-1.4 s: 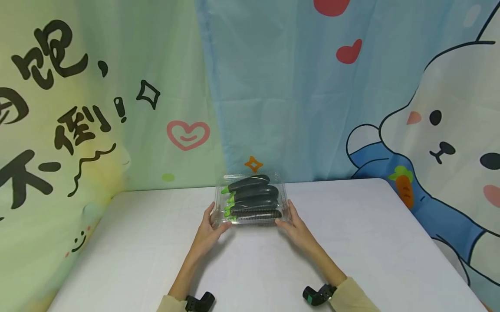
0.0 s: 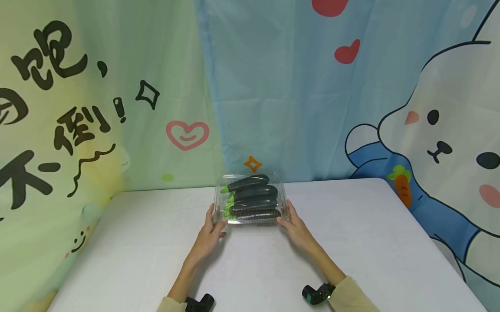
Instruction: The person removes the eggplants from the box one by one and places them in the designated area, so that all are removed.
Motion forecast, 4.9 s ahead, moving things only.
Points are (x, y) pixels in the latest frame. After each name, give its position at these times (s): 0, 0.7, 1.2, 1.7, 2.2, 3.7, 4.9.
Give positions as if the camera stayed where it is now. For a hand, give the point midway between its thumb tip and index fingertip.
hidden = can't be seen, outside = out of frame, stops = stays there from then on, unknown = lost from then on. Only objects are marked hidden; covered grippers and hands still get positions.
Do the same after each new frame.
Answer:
clear plastic clamshell box: (250, 200) (250, 200) (251, 200) (251, 199) (252, 199) (252, 190) (252, 190)
right hand: (289, 206) (289, 205) (289, 205) (289, 204) (292, 203) (290, 187) (287, 183)

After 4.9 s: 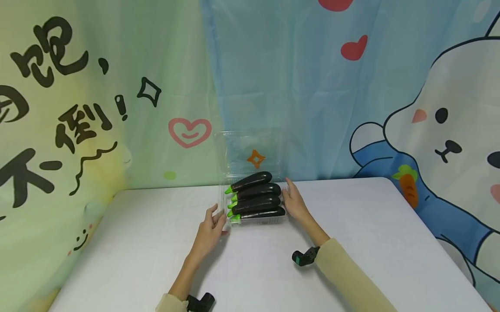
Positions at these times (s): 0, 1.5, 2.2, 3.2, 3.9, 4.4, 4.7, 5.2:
left hand: (230, 208) (230, 206) (233, 203) (248, 181) (262, 174) (266, 173) stops

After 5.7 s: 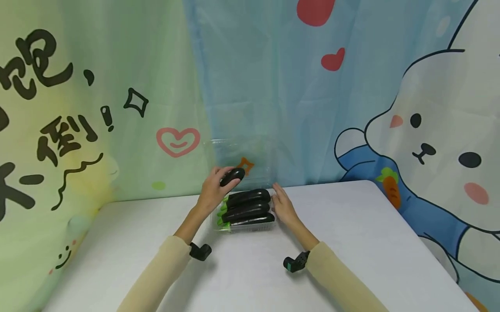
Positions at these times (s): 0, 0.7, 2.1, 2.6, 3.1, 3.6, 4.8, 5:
dark eggplant with green stem: (226, 182) (192, 200) (183, 208) (181, 206) (181, 203) (183, 202) (179, 199) (179, 201)
left hand: (244, 175) (209, 184) (196, 186) (191, 185) (189, 188) (189, 192) (186, 197) (187, 198)

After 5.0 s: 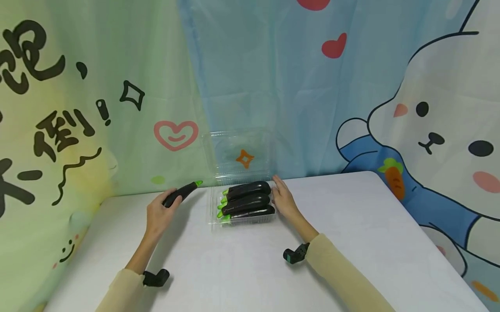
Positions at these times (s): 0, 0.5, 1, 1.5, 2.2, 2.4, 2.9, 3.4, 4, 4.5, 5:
dark eggplant with green stem: (179, 195) (177, 196) (177, 200) (177, 202) (178, 204) (179, 206) (181, 207) (183, 207) (185, 212) stops
left hand: (187, 192) (184, 193) (186, 192) (188, 191) (190, 195) (190, 196) (191, 197) (190, 197) (181, 188) (215, 207) (236, 208)

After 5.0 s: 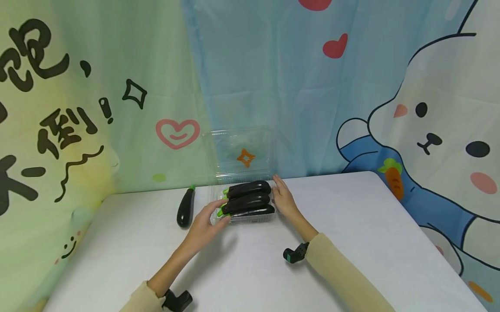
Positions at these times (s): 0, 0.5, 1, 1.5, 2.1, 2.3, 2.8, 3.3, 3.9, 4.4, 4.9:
dark eggplant with green stem: (246, 202) (246, 202) (246, 202) (246, 201) (246, 202) (246, 201) (246, 201) (240, 198) (202, 212) (162, 209) (159, 208)
left hand: (236, 207) (249, 199) (253, 198) (260, 200) (262, 199) (262, 200) (261, 197) (254, 197) (218, 201) (177, 195) (174, 194)

